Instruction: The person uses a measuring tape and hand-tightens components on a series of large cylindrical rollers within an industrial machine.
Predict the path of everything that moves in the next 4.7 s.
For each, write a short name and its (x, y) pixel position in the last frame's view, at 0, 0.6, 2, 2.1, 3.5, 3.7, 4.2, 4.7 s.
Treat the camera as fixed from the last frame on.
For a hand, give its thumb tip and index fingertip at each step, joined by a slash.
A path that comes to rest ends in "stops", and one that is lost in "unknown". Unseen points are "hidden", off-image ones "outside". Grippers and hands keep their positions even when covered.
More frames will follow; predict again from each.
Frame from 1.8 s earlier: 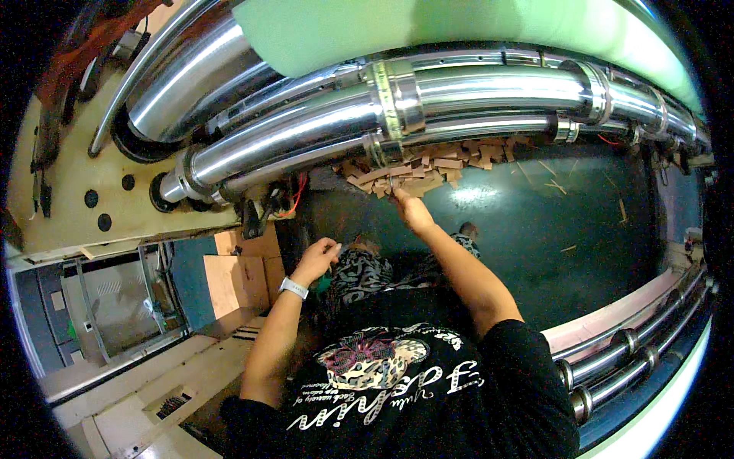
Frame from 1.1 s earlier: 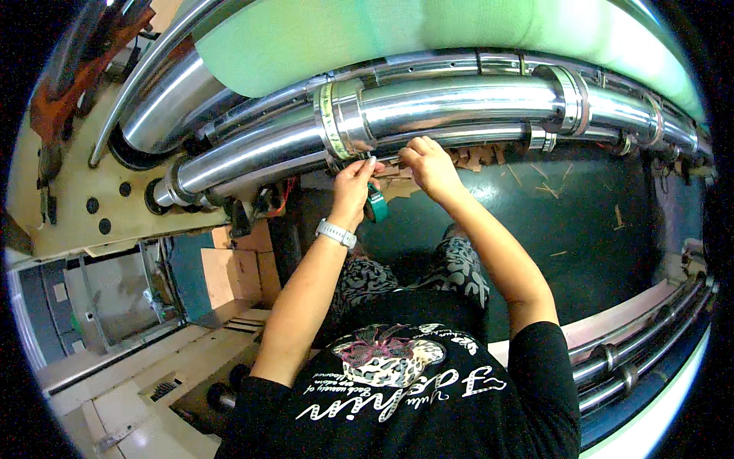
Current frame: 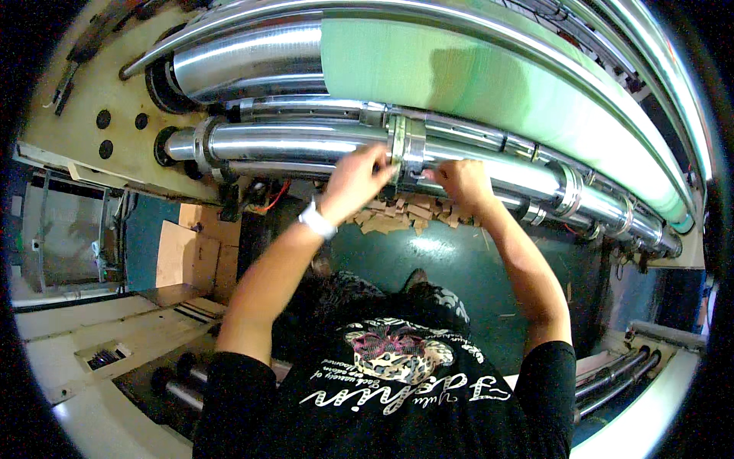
metal hex key: (422, 173) (420, 175) (408, 165) (408, 165) (409, 170) (405, 175) (383, 165) (541, 228)
left hand: (395, 175)/(389, 154) (388, 174)/(394, 114) (376, 167)/(382, 117) (376, 168)/(382, 117) (380, 172)/(385, 112) (374, 168)/(372, 109) (366, 266)/(375, 243) (485, 322)/(496, 313)
right hand: (426, 176)/(447, 178) (422, 172)/(444, 175) (412, 170)/(437, 173) (413, 170)/(437, 173) (414, 172)/(432, 179) (408, 176)/(422, 188) (384, 171)/(390, 173) (541, 239)/(532, 241)

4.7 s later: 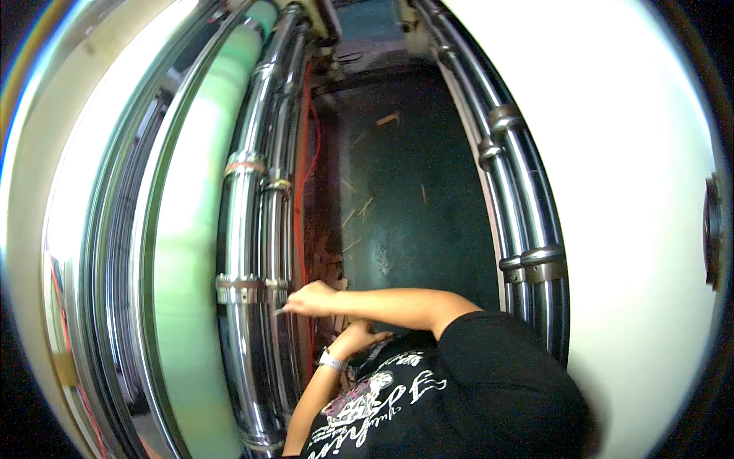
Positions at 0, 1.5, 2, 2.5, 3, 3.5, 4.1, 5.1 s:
green tape measure: hidden (427, 296) (437, 250) (443, 258) (439, 264) (426, 257) (418, 262) (466, 315)
metal hex key: (281, 311) (524, 394) (534, 390) (532, 390) hidden hidden (525, 421) (490, 326)
left hand: (390, 336)/(384, 312) (453, 322)/(458, 310) (457, 285)/(464, 270) (462, 293)/(467, 279) (461, 294)/(467, 279) (453, 285)/(456, 269) (451, 287)/(453, 271) (476, 360)/(518, 340)
right hand: (288, 313)/(299, 308) (542, 404)/(539, 396) (548, 401)/(548, 393) (546, 403)/(547, 395) (546, 402)/(554, 396) (553, 410)/(542, 408) (520, 419)/(509, 415) (465, 327)/(495, 319)

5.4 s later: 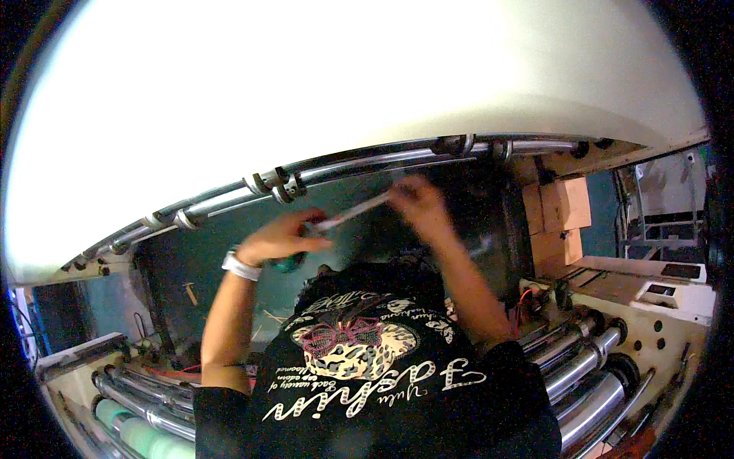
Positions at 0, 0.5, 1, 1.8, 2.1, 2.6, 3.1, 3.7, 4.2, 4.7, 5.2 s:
green tape measure: (288, 258) (222, 218) (224, 211) (232, 209) (239, 205) (247, 207) (217, 219) (229, 210) stops
metal hex key: (401, 192) (492, 137) hidden hidden hidden hidden (508, 133) (508, 132) (530, 135) (528, 131) (532, 137)
steel shaft collar: (455, 145) (483, 141) (474, 149) (490, 148) (498, 143) (501, 137) (503, 139) (492, 136) (512, 135) (506, 128) (506, 131)
left hand: (324, 246)/(320, 214) (245, 192)/(245, 187) (235, 185)/(234, 174) (246, 186)/(243, 174) (254, 181)/(253, 173) (265, 176)/(266, 165) (242, 195)/(242, 185) (244, 180)/(247, 176) (246, 176)/(249, 166) (243, 178)/(250, 171) (248, 178)/(256, 171)
right hand: (396, 198)/(397, 189) (481, 140)/(487, 129) (465, 154)/(460, 156) (480, 144)/(470, 146) (489, 147)/(485, 150) (498, 131)/(501, 128) (489, 145)/(499, 128) (506, 138)/(492, 128) (513, 137)/(519, 129) (522, 129)/(514, 124) (523, 136)/(515, 130)

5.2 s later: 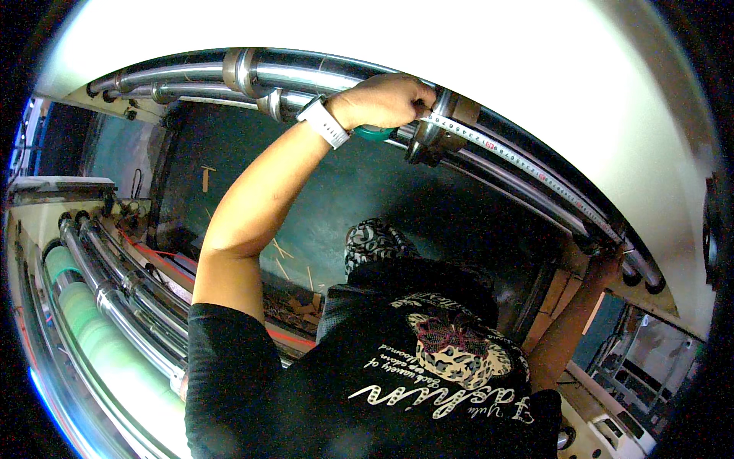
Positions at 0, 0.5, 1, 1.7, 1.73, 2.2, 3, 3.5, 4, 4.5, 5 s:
steel shaft collar: (615, 234) (615, 233) (614, 233) (615, 235) (615, 235) (615, 237) (616, 236) (616, 232) (619, 234) (615, 251) (612, 240)
left hand: (425, 114)/(434, 113) (420, 112)/(431, 110) (422, 112)/(428, 111) (419, 108)/(426, 104) (419, 108)/(426, 104) (422, 108)/(428, 102) (423, 108)/(428, 104) (424, 111)/(429, 107) (423, 112)/(432, 109) (423, 114)/(423, 109) (414, 114)/(410, 99)

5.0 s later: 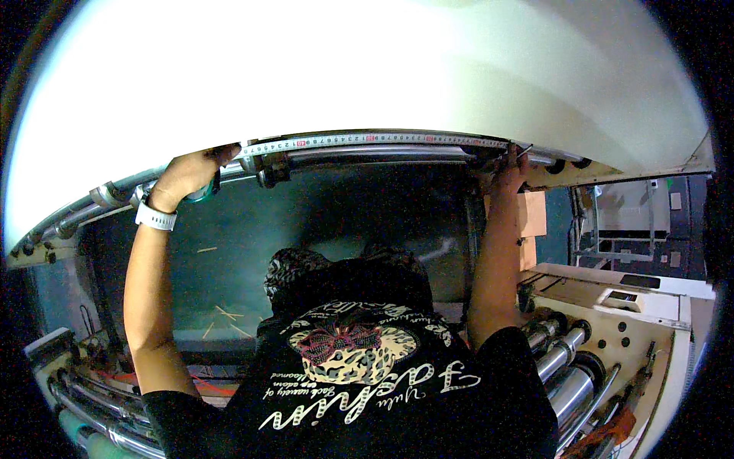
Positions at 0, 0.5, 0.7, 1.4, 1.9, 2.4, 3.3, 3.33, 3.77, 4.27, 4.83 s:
green tape measure: (204, 188) (219, 182) (213, 189) (214, 187) (214, 185) (211, 187) (217, 185) (217, 185) (208, 192) (199, 189) (200, 188)
metal hex key: (523, 153) (549, 157) (527, 149) (525, 147) (524, 149) (528, 149) (535, 152) (535, 152) (517, 155) (491, 161) (489, 164)
steel shaft collar: (508, 148) (536, 153) (515, 143) (510, 141) (510, 142) (514, 142) (517, 142) (518, 142) (516, 155) (497, 156) (498, 157)
left hand: (237, 152)/(232, 139) (243, 145)/(245, 137) (241, 145)/(247, 135) (236, 144)/(245, 136) (238, 144)/(247, 135) (240, 144)/(246, 140) (245, 142)/(247, 137) (243, 142)/(245, 137) (238, 147)/(239, 137) (228, 155)/(223, 144) (228, 156)/(223, 141)
right hand: (512, 147)/(511, 144) (515, 154)/(520, 144) (508, 153)/(517, 141) (522, 151)/(517, 139) (522, 154)/(516, 141) (512, 155)/(520, 141) (516, 152)/(517, 150) (514, 151)/(515, 148) (510, 158)/(511, 155) (501, 153)/(484, 153) (501, 152)/(486, 150)

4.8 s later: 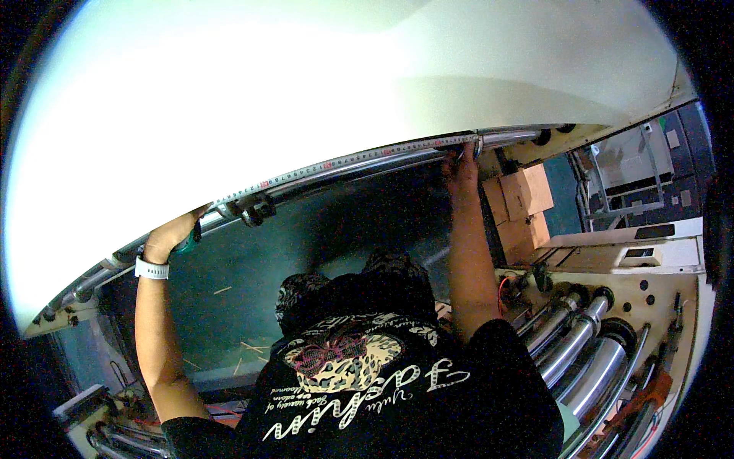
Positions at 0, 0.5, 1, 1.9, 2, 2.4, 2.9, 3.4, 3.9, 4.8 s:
green tape measure: (188, 238) (190, 239) (196, 242) (207, 233) (207, 234) (189, 244) (189, 245) (188, 244) (197, 240) (208, 236)
metal hex key: (463, 154) (489, 134) (493, 132) (495, 131) (487, 135) (460, 146) (475, 145) (491, 144) (490, 140) (487, 134)
steel shaft collar: (470, 145) (486, 138) (480, 130) (473, 123) (483, 134) (465, 138) (470, 142) (480, 138) (487, 133) (466, 123)
left hand: (207, 205)/(200, 192) (209, 206)/(199, 194) (217, 202)/(212, 189) (214, 197)/(223, 190) (217, 198)/(222, 193) (207, 206)/(200, 192) (208, 206)/(202, 196) (206, 206)/(200, 197) (216, 196)/(213, 188) (214, 199)/(224, 193)
right hand: (472, 139)/(458, 141) (478, 129)/(484, 127) (480, 134)/(479, 131) (487, 131)/(482, 130) (492, 132)/(484, 129) (464, 139)/(450, 141) (469, 140)/(452, 144) (488, 140)/(483, 144) (486, 135)/(481, 134) (485, 139)/(477, 135)

